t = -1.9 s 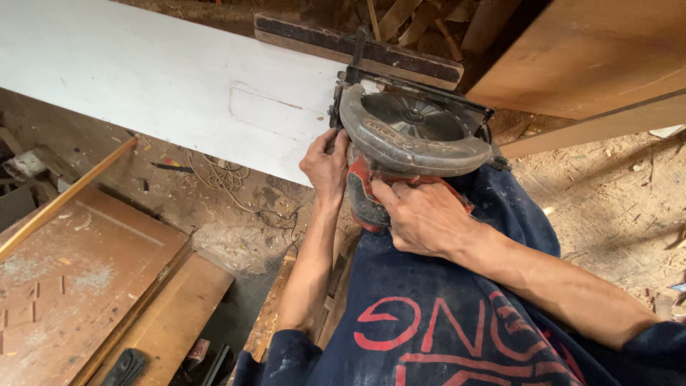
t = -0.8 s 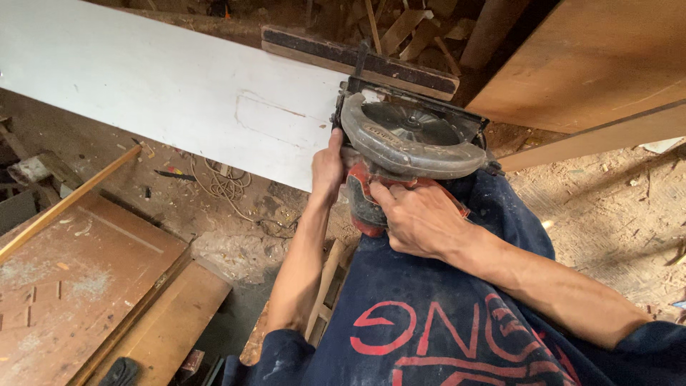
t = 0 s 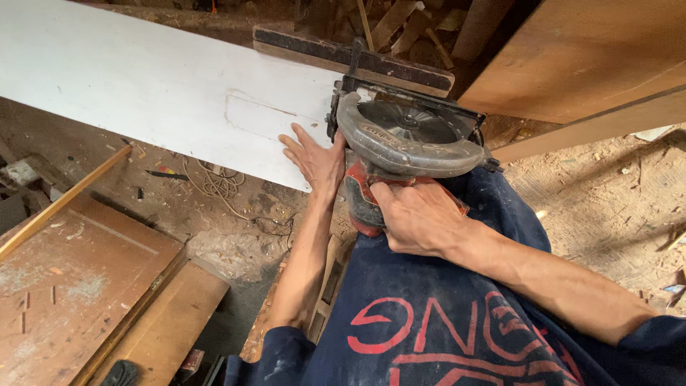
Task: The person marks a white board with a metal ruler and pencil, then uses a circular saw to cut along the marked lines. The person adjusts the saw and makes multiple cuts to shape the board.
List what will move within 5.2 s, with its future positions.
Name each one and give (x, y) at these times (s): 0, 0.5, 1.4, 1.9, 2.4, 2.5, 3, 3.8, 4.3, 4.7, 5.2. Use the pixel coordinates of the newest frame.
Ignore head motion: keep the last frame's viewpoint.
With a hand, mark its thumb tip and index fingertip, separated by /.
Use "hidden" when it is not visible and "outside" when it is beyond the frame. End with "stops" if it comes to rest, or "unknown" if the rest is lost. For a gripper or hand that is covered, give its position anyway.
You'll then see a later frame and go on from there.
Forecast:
red and grey circular saw: (399, 147) (399, 148) (399, 148) (398, 147) (396, 146) (396, 145) (393, 143) (385, 141) (375, 137) (365, 134) (354, 132)
left hand: (342, 133)/(291, 125) (343, 136)/(292, 124) (342, 132)/(294, 126) (340, 133)/(295, 126) (338, 131)/(295, 126) (338, 132)/(295, 126) (334, 132)/(294, 125) (327, 129)/(292, 124) (317, 125)/(290, 123) (308, 122)/(286, 125) (302, 125)/(270, 126)
right hand: (395, 218)/(386, 194) (399, 218)/(391, 195) (397, 216)/(390, 200) (395, 216)/(389, 200) (393, 214)/(386, 198) (392, 213)/(385, 198) (388, 213)/(381, 197) (381, 211)/(373, 194) (370, 206)/(361, 187) (358, 203)/(348, 181) (346, 200)/(340, 181)

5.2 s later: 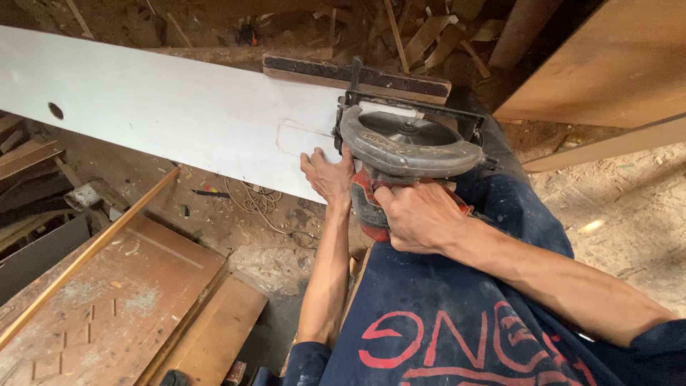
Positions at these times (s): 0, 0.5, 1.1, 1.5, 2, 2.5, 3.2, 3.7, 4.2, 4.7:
red and grey circular saw: (401, 151) (395, 151) (418, 160) (475, 190) (462, 183) (454, 189) (455, 183) (453, 182) (455, 184) (463, 182)
left hand: (347, 145)/(316, 148) (341, 144)/(318, 151) (337, 150)/(319, 146) (392, 165)/(379, 158) (410, 169)/(392, 174) (389, 167)/(381, 177) (386, 175)/(397, 175) (386, 172)/(396, 177) (386, 178)/(378, 167) (390, 158)/(405, 176)
right hand: (399, 220)/(393, 202) (394, 217)/(385, 197) (432, 235)/(407, 204) (484, 274)/(465, 229) (469, 279)/(441, 245) (451, 281)/(431, 247) (454, 278)/(433, 248) (451, 277)/(434, 250) (452, 276)/(432, 248) (457, 268)/(440, 237)

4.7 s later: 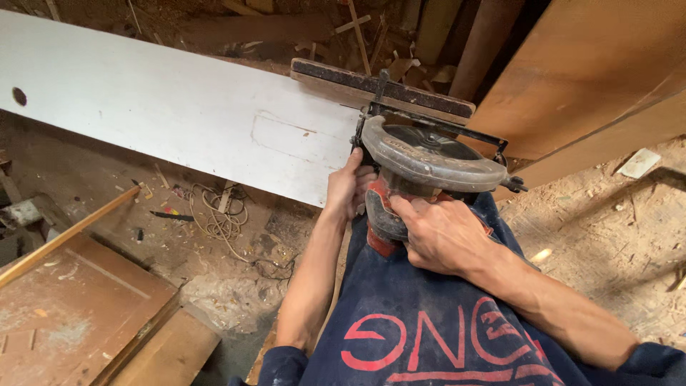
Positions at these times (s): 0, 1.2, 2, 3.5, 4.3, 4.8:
red and grey circular saw: (420, 164) (409, 156) (403, 155) (392, 151) (374, 146) (360, 144)
left hand: (357, 150)/(370, 170) (357, 151)/(310, 146) (350, 155)/(309, 147) (337, 148)/(307, 148) (322, 146)/(286, 147) (312, 142)/(278, 145)
right hand: (415, 234)/(399, 203) (409, 213)/(407, 195) (406, 208)/(400, 192) (390, 202)/(385, 186) (371, 197)/(364, 181) (355, 193)/(347, 175)

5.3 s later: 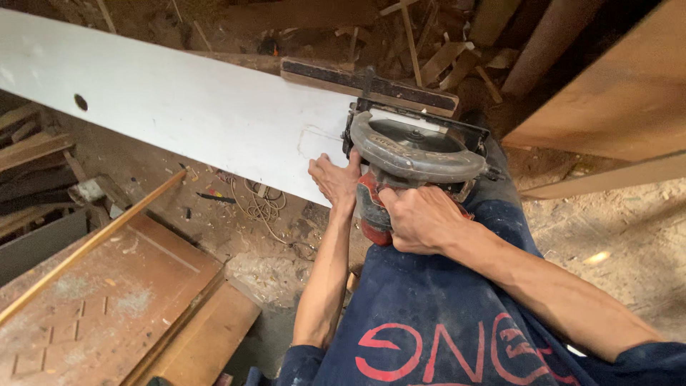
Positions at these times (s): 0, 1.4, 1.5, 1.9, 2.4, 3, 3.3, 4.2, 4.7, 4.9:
red and grey circular saw: (406, 157) (346, 137) (343, 136) (329, 132) (326, 129) (336, 117) (340, 103) (313, 145) (318, 141) (324, 143)
left hand: (357, 151)/(322, 156) (311, 132)/(287, 141) (309, 132)/(283, 140) (294, 121)/(282, 143) (293, 123)/(274, 137) (293, 115)/(278, 132) (293, 111)/(280, 129) (288, 127)/(271, 139) (292, 121)/(301, 132) (292, 120)/(301, 130)
right hand: (402, 221)/(395, 203) (337, 200)/(329, 175) (332, 200)/(325, 175) (313, 191)/(309, 172) (333, 196)/(322, 160) (409, 246)/(413, 230) (369, 253)/(377, 236) (264, 193)/(271, 162) (263, 189)/(266, 164) (269, 189)/(274, 162)

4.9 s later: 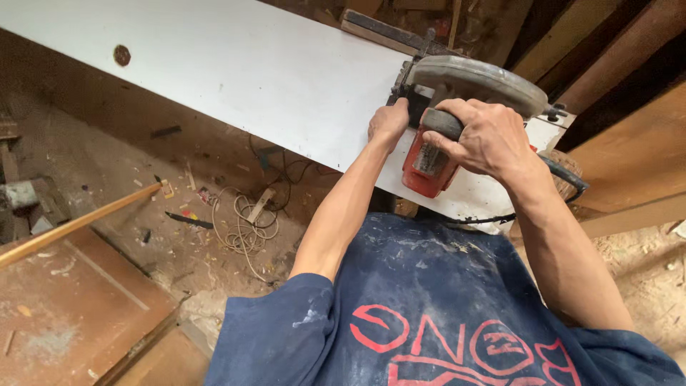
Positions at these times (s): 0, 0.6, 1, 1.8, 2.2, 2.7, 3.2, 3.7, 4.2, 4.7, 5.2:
red and grey circular saw: (463, 112) (463, 108) (460, 107) (430, 90) (407, 88) (383, 76) (368, 71) (366, 66) stops
left hand: (402, 98)/(393, 117) (410, 100)/(372, 100) (404, 102)/(363, 80) (380, 88)/(338, 65) (363, 85)/(321, 64) (340, 77)/(300, 59) (327, 71)/(287, 57) (326, 69)/(288, 57) stops
right hand: (427, 137)/(437, 110) (425, 136)/(437, 108) (423, 135)/(433, 108) (387, 114)/(399, 89) (367, 111)/(383, 85) (339, 98)/(355, 76) (320, 88)/(333, 68) (315, 90)/(325, 60) stops

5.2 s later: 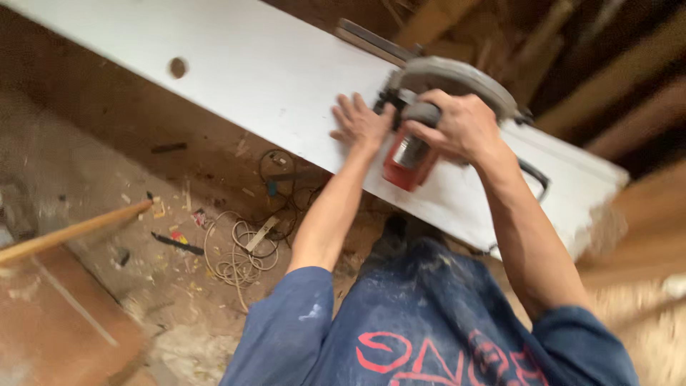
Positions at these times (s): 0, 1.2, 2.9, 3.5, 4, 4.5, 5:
left hand: (391, 107)/(353, 92) (399, 204)/(377, 185) (355, 296)/(346, 289) (337, 284)/(330, 279) (294, 276)/(292, 275) (299, 232)/(298, 230) (303, 237)/(302, 238)
right hand: (408, 127)/(421, 100) (421, 133)/(429, 99) (464, 213)/(473, 192) (381, 275)/(378, 260) (318, 254)/(320, 243) (291, 199)/(294, 192) (285, 188)/(289, 180)

